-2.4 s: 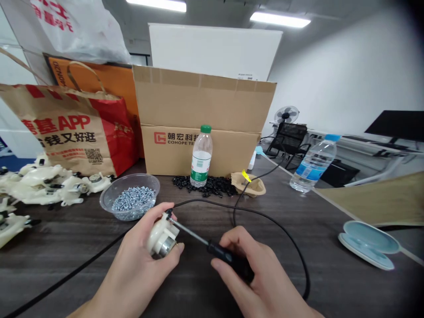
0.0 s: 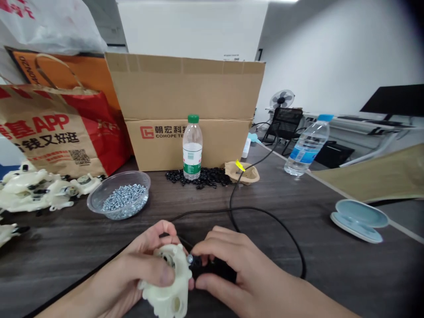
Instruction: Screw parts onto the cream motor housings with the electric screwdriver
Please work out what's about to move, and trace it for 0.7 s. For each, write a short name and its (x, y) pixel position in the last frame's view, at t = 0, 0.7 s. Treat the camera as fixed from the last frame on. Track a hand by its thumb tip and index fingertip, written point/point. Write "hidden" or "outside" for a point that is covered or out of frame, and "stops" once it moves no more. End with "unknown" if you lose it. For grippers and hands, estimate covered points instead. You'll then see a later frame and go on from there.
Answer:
black-handled screwdriver: (217, 268) (208, 295)
left hand: (174, 277)/(175, 240) (174, 240)/(181, 242)
right hand: (197, 279)/(193, 269) (193, 257)/(198, 277)

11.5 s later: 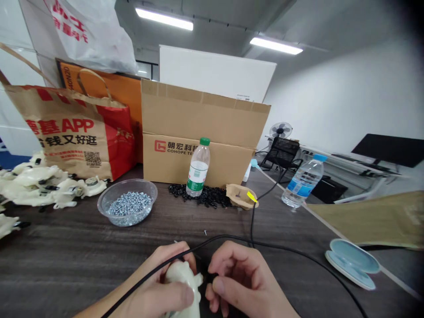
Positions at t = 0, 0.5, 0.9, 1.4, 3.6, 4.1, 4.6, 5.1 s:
cream motor housing: (183, 288) (184, 292) (181, 290) (179, 290) (177, 307) (175, 277) (178, 282) (180, 281)
small black plastic clip: (211, 278) (210, 262) (202, 275) (198, 285) hidden hidden (196, 274) (195, 273)
small silver screw: (205, 232) (205, 232) (205, 232) (205, 232) (220, 273) (210, 274) (198, 276) (195, 271)
left hand: (196, 295)/(195, 276) (199, 293)/(192, 281) (196, 293)/(197, 273) (191, 304)/(200, 258) (204, 313)/(207, 292) (182, 286)/(192, 257) (186, 291)/(198, 265) (187, 291)/(199, 267)
right hand: (207, 281)/(208, 275) (206, 269)/(209, 256) (198, 281)/(196, 279) (198, 285)/(195, 289) (219, 278)/(214, 275) (204, 278)/(204, 287) (197, 278)/(197, 283) (197, 274)/(197, 282)

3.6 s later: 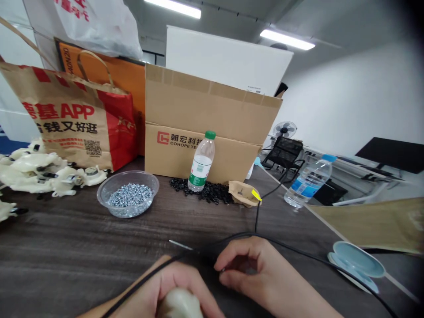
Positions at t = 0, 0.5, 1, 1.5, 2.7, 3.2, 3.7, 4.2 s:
cream motor housing: (180, 306) (177, 272) (179, 278) (181, 276) (182, 292) stops
small black plastic clip: hidden hidden (198, 271) (197, 269) (198, 283) (198, 280) stops
small silver screw: (223, 270) (214, 272) (202, 273) (198, 268) hidden (201, 278) (201, 278) hidden
left hand: (210, 316)/(211, 291) (183, 281)/(194, 253) (187, 287)/(200, 261) (188, 286)/(201, 263) (185, 295)/(208, 284) (187, 291)/(213, 283) (187, 292)/(213, 282) (184, 296)/(208, 280)
right hand: (222, 276)/(216, 272) (208, 275)/(207, 285) (200, 275)/(200, 281) (200, 270)/(199, 279) (193, 288)/(192, 263) (198, 279)/(195, 262) (199, 281)/(195, 263) (198, 276)/(196, 269)

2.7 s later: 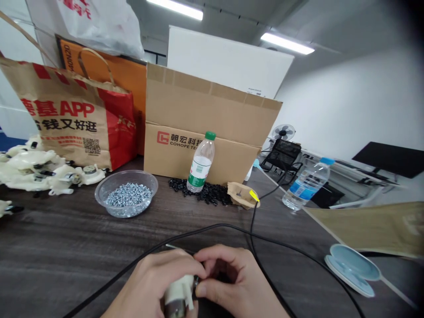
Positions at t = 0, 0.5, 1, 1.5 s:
right hand: (191, 289)/(190, 265) (195, 280)/(193, 263) (196, 282)/(193, 265) (196, 277)/(193, 271)

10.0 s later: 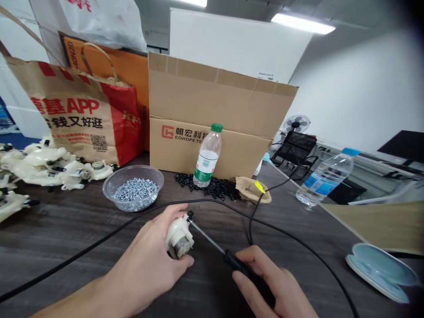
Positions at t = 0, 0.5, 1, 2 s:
cream motor housing: (179, 238) (183, 242) (179, 234) (185, 298)
black-handled screwdriver: hidden hidden (238, 257) (221, 235)
small black plastic clip: (190, 215) (190, 217) (213, 248) hidden
left hand: (180, 253)/(187, 208) (178, 253)/(197, 229) (170, 247)/(193, 218) (162, 313)/(206, 295)

